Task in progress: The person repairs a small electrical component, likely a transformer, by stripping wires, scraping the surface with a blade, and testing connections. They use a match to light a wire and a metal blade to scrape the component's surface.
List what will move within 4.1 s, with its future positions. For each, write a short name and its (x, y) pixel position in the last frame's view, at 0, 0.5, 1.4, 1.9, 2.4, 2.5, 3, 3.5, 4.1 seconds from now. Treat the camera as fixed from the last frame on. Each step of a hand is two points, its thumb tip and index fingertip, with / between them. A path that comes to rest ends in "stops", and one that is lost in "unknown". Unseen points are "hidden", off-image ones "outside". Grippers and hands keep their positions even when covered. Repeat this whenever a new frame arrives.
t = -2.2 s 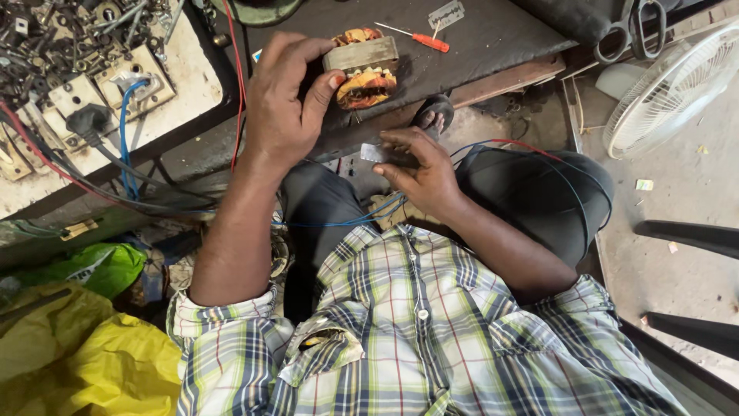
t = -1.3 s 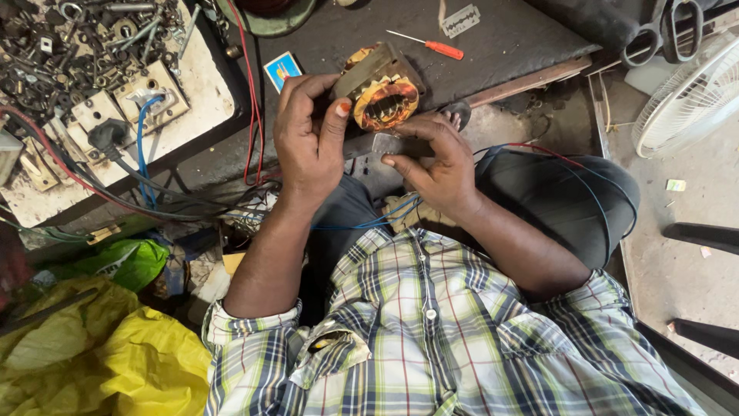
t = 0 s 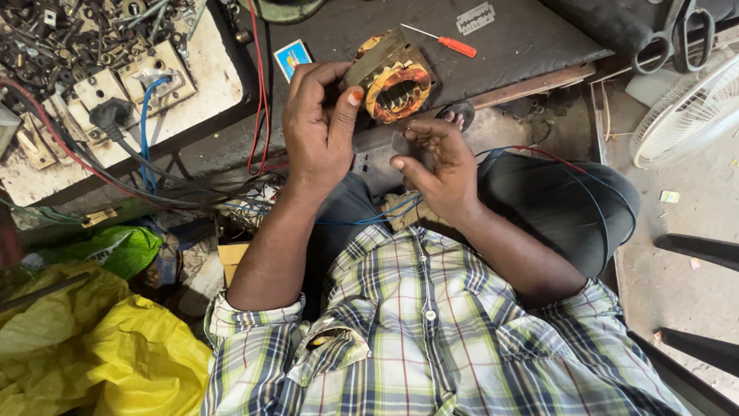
small razor blade piece: (402, 143) (399, 130) hidden hidden (410, 127) (409, 128) (407, 130) (410, 128) (414, 129)
right hand: (399, 163)/(416, 128) (392, 149)/(413, 121) (425, 152)/(433, 140) (409, 130)/(428, 119) (396, 128)/(411, 119) (397, 130)/(411, 121) (401, 143)/(417, 136) (401, 129)/(417, 122) (408, 147)/(428, 140)

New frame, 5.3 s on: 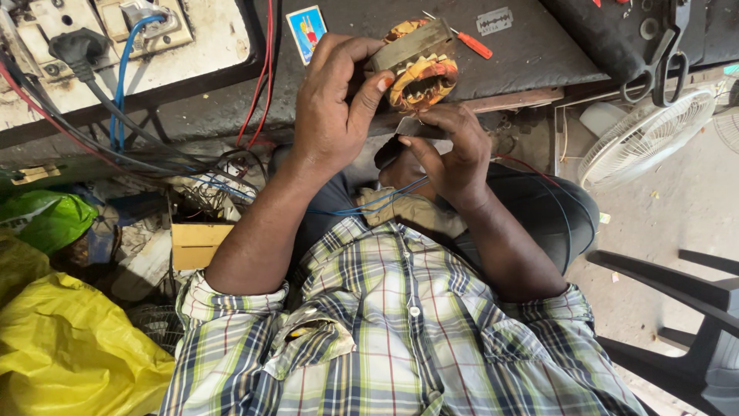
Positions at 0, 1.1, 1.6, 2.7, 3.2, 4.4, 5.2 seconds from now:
small motor stator with copper windings: (416, 64) (419, 64) (419, 64) (421, 60) (424, 50) stops
small razor blade piece: (411, 126) (417, 139) (418, 123) (506, 21) hidden hidden hidden
left hand: (388, 75)/(378, 46) (390, 76)/(379, 46) (391, 77)/(379, 48) (398, 73)/(387, 32) (380, 73)/(364, 42) (391, 113)/(405, 91) (390, 117)/(409, 85)
right hand: (404, 141)/(424, 116) (407, 158)/(431, 131) (402, 141)/(427, 117) (500, 53)/(509, 30) (517, 48)/(523, 19) (415, 109)/(415, 93) (421, 122)/(425, 105)

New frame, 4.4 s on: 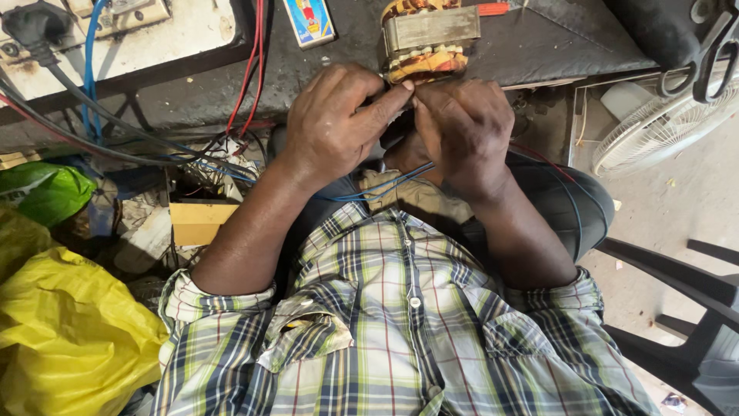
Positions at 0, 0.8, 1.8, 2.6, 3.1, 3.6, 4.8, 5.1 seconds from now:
left hand: (392, 109)/(409, 86) (392, 113)/(414, 78) (387, 116)/(396, 92) (389, 112)/(397, 97) (392, 118)/(414, 84) (394, 119)/(416, 86) (393, 115)/(415, 87) (391, 117)/(407, 93)
right hand: (420, 104)/(421, 87) (426, 116)/(431, 100) (421, 92)/(425, 80) (429, 91)/(429, 84) (432, 85)/(436, 76) (444, 103)/(451, 89) (440, 104)/(446, 90) (439, 98)/(450, 84)

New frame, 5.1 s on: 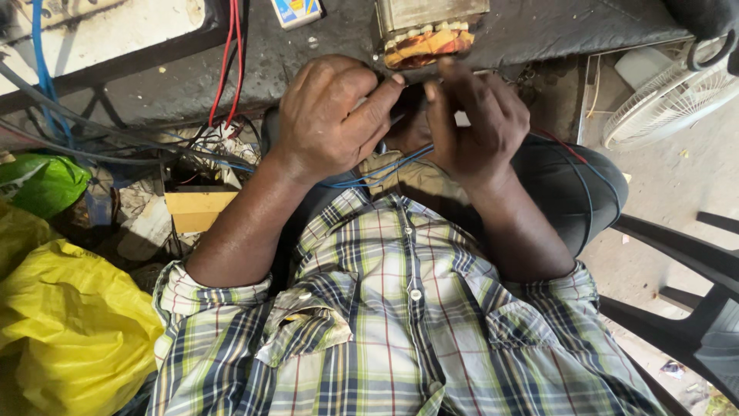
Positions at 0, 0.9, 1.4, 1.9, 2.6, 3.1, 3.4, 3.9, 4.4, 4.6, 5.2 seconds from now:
small motor stator with copper windings: (431, 21) (431, 21) (431, 21) (431, 21) (431, 21) (395, 49) (393, 56) hidden hidden hidden hidden
left hand: (383, 106)/(398, 80) (380, 110)/(399, 75) (380, 105)/(400, 71) (381, 104)/(401, 71) (385, 95)/(396, 73) (373, 77)/(377, 65) (371, 67)/(382, 48) (359, 63)/(363, 48) (373, 61)/(367, 46) (369, 76)/(359, 50) (361, 80)/(371, 54)
right hand: (434, 83)/(446, 67) (420, 77)/(419, 68) (436, 88)/(436, 73) (420, 95)/(416, 70) (433, 136)/(433, 125) (416, 158)/(417, 143) (414, 161)/(415, 142) (410, 162)/(411, 142) (406, 163)/(407, 141) stops

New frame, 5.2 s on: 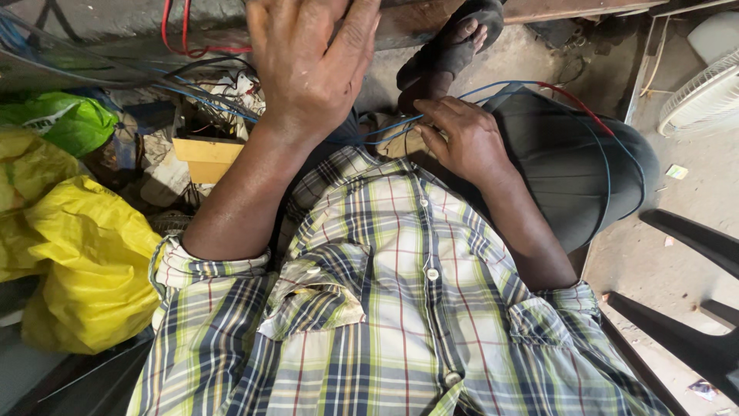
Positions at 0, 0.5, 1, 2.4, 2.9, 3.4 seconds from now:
left hand: (366, 19)/outside (361, 17)/outside (354, 23)/outside (375, 49)/outside (360, 17)/outside (375, 4)/outside
right hand: (417, 128)/(418, 102) (417, 130)/(417, 102) (417, 132)/(416, 106) outside outside outside

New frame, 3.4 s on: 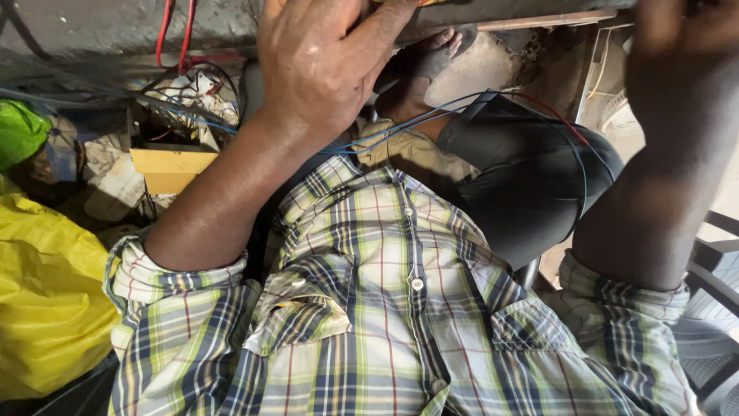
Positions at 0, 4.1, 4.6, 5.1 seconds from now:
small motor stator with copper windings: (432, 2) hidden hidden (414, 4)
wide hacksaw blade: hidden (573, 84) (545, 81) (581, 46)
right hand: (686, 25)/(669, 31) (488, 26)/(516, 26) (496, 77)/(517, 57) (517, 36)/(515, 43)

